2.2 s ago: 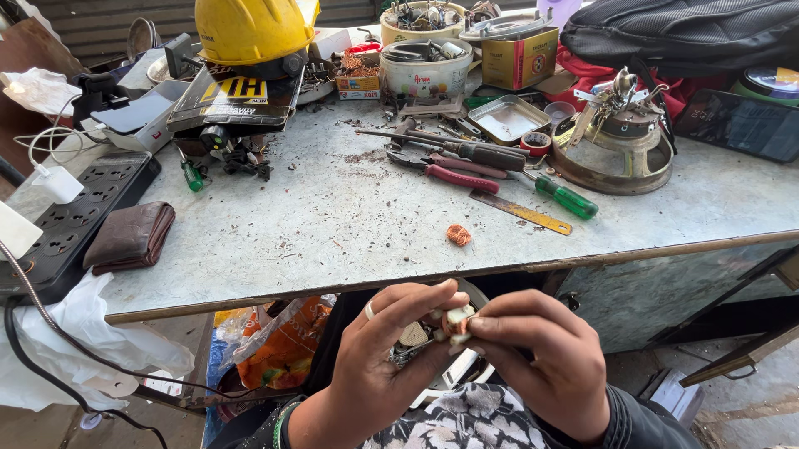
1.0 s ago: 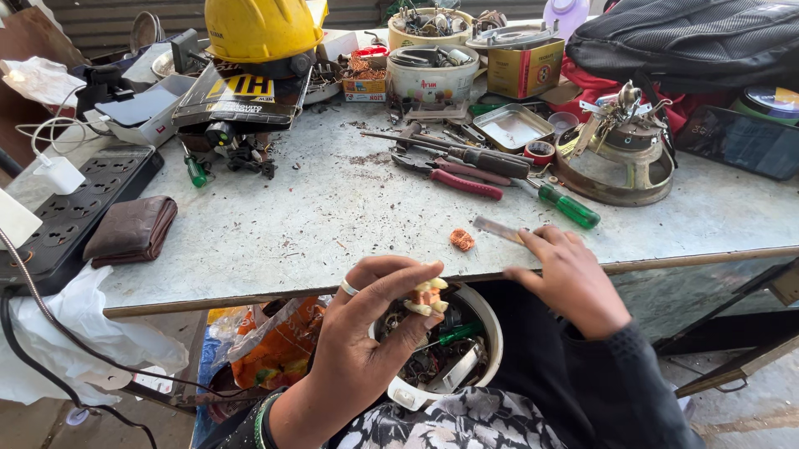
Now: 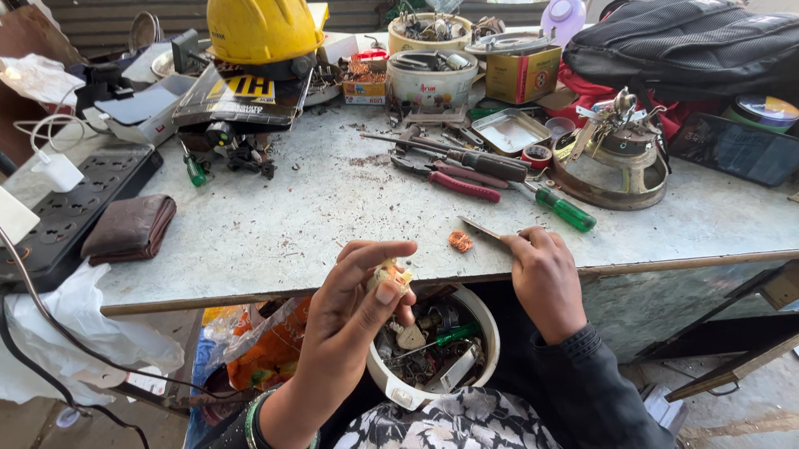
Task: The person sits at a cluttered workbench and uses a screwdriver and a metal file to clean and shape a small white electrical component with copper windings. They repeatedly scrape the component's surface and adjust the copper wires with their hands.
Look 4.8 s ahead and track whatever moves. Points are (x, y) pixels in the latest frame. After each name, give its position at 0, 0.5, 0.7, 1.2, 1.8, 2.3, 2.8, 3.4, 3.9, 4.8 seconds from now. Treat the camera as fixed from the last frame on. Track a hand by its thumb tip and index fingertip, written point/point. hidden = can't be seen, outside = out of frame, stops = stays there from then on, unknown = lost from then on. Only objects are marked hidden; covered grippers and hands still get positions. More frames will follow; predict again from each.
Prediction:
small white component with copper windings: (392, 277) (382, 287) (391, 287) (402, 280) (385, 290) (372, 295) (364, 306) (376, 333) (384, 334) (393, 337)
flat yellow metal file: (497, 237) (495, 240) (473, 267) (535, 230) stops
small green-handled screwdriver: (448, 338) (448, 338) (448, 338) (448, 338) (441, 338) (435, 339) (433, 315) (418, 370) stops
left hand: (388, 289)/(407, 256) (361, 259)/(388, 267) (391, 271)/(413, 253) (377, 253)/(410, 256) (359, 255)/(398, 269) (339, 259)/(384, 271) (328, 273)/(369, 280) (339, 304)/(380, 311) (345, 311)/(391, 315) (363, 329)/(392, 307)
right hand: (517, 255)/(507, 235) (507, 261)/(502, 237) (480, 289)/(475, 267) (484, 275)/(479, 256) (442, 348)/(436, 336) (440, 346)/(429, 336) (448, 331)/(437, 309) (438, 403)/(418, 351) (438, 396)/(421, 351) (443, 399)/(425, 354)

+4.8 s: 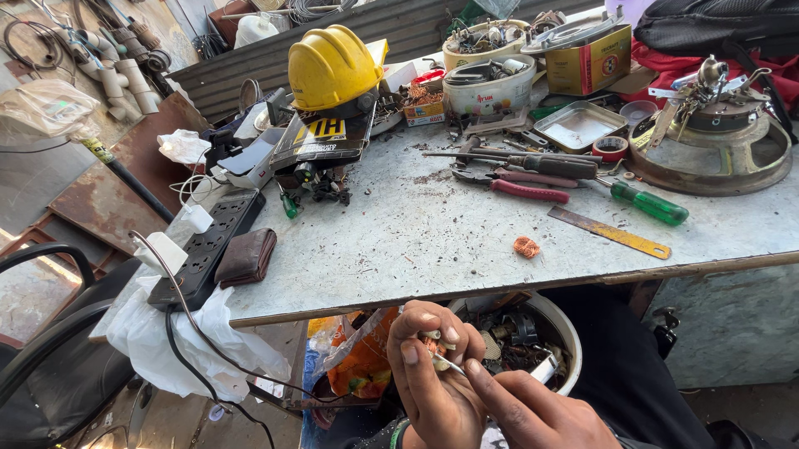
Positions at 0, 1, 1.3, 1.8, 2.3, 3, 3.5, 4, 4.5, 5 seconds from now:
small white component with copper windings: (436, 347) (441, 359) (439, 357) (446, 347) (449, 368) (426, 354) (431, 345) (431, 327) (252, 291) (399, 296)
small green-handled screwdriver: (474, 380) (498, 398) (497, 410) (515, 403) (520, 410) (486, 392) (493, 368) (503, 364) (485, 372) (496, 246)
left hand: (407, 340)/(433, 319) (416, 320)/(453, 357) (397, 328)/(455, 365) (487, 368)/(478, 337) (491, 428)/(470, 361) (396, 312)/(437, 359) (403, 300)/(448, 339) (417, 297)/(455, 333) (211, 277)/(264, 286) (374, 269)/(423, 285)
right hand: (504, 411)/(477, 364) (502, 419)/(486, 389) (517, 398)/(491, 410) (529, 387)/(500, 392) (538, 407)/(510, 420) (497, 396)/(473, 388) (494, 382)/(480, 367) (498, 380)/(489, 360) (483, 389)/(473, 369) (495, 255)/(495, 232)

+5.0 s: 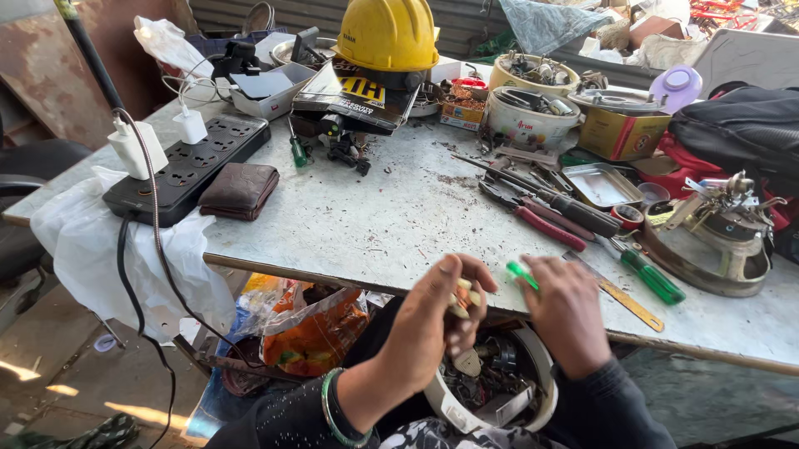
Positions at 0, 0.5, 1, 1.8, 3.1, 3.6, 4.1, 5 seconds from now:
small white component with copper windings: (462, 299) (476, 280) (505, 331) (536, 370) (527, 355) (360, 259) (493, 343) outside
flat yellow metal file: (617, 293) (610, 290) (625, 317) (586, 409) (539, 381) (471, 366) (569, 393) (609, 383)
left hand: (448, 263)/(486, 295) (500, 304)/(506, 261) (526, 358)/(503, 314) (524, 380)/(548, 345) (528, 374)/(530, 330) (351, 252)/(363, 250) (474, 363)/(498, 318) (546, 444)/(588, 435)
right hand: (521, 281)/(526, 259) (623, 315)/(620, 292) (648, 339)/(643, 317) (590, 423)/(579, 404) (568, 434)/(577, 388) (511, 428)/(495, 377) (594, 439)/(600, 395) outside/(586, 415)

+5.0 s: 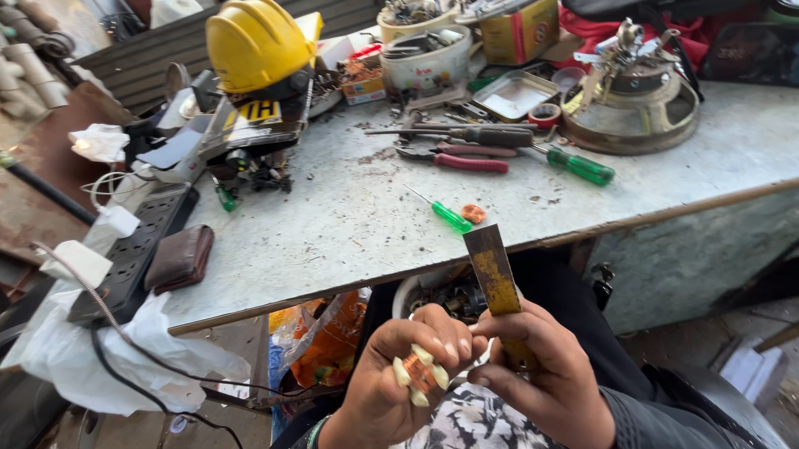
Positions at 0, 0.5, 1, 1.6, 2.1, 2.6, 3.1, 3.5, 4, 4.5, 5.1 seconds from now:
small white component with copper windings: (421, 373) (435, 374) (429, 363) (384, 312) (324, 332) (364, 342) (360, 312) (100, 425) (371, 331) (373, 305) (47, 427)
flat yellow metal file: (499, 293) (505, 303) (470, 360) (414, 319) (448, 330) (417, 358) (418, 329) (441, 324) (443, 349) (425, 325) (435, 302)
left hand: (389, 377)/(444, 353) (400, 376)/(457, 357) (414, 405)/(435, 334) (386, 343)/(383, 289) (308, 369)/(339, 307) (350, 376)/(372, 319) (372, 346)/(367, 291) (222, 329)/(201, 318) (355, 360)/(381, 309) (373, 329)/(374, 284) (148, 348)/(158, 290)
right hand: (476, 372)/(478, 331) (482, 368)/(482, 346) (502, 381)/(503, 343) (460, 352)/(434, 314) (488, 358)/(476, 312) (470, 379)/(441, 348) (472, 364)/(431, 321) (493, 353)/(444, 300) (486, 378)/(465, 337) (478, 364)/(439, 321) (483, 346)/(439, 298)

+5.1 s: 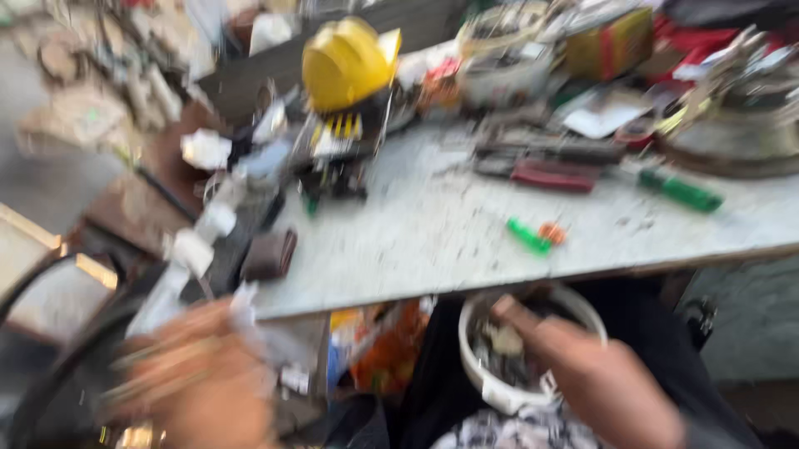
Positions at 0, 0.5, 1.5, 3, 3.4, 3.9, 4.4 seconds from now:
small white component with copper windings: (156, 374) (437, 340) (364, 334) (222, 300) (415, 310) (432, 322) (435, 318)
flat yellow metal file: (502, 306) (510, 363) (526, 346) (498, 254) (516, 318) (484, 342) (481, 341)
left hand: (238, 316)/(248, 264) (420, 365)/(446, 315) (348, 362)/(385, 315) (279, 293)/(285, 262) (400, 322)/(419, 280) (419, 339)/(436, 294) (431, 335)/(435, 299)
right hand: (551, 358)/(507, 302) (559, 401)/(539, 358) (579, 388)/(549, 344) (554, 295)/(519, 264) (550, 359)/(536, 305) (527, 385)/(497, 333) (525, 383)/(492, 337)

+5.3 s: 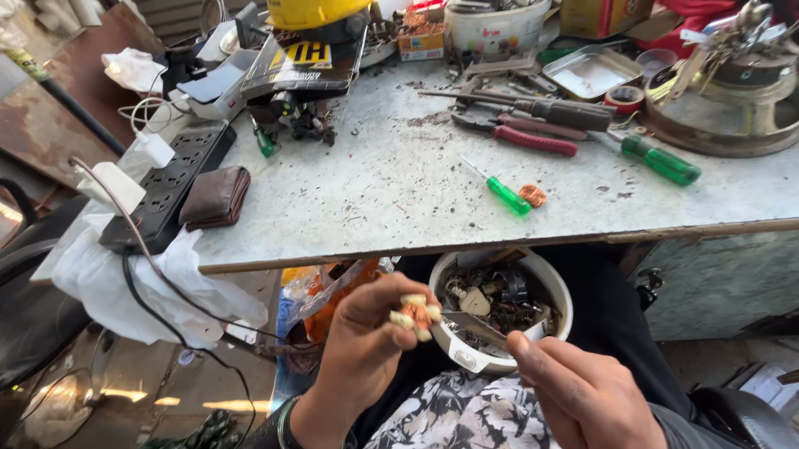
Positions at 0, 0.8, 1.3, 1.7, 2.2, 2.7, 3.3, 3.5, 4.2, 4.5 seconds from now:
small white component with copper windings: (416, 316) (457, 265) (354, 195) (465, 287) (456, 258) (384, 269) (413, 333) (415, 322) (383, 289) (378, 282)
flat yellow metal file: (489, 334) (487, 276) (501, 269) (515, 296) (489, 278) (555, 243) (617, 187) (620, 197) stops
left hand: (407, 334)/(417, 290) (452, 275)/(465, 252) (365, 215)/(378, 199) (458, 296)/(472, 264) (426, 273)/(435, 250) (380, 282)/(390, 253) (420, 351)/(425, 331) (414, 339)/(422, 321) (382, 299)/(392, 282) (376, 292)/(386, 272)
right hand: (528, 375)/(513, 329) (543, 337)/(512, 274) (558, 332)/(521, 261) (566, 352)/(541, 287) (550, 349)/(508, 285) (587, 286)/(572, 225) (631, 211)/(631, 182) (570, 264)/(555, 237) (457, 352)/(448, 349) (438, 361)/(449, 353)

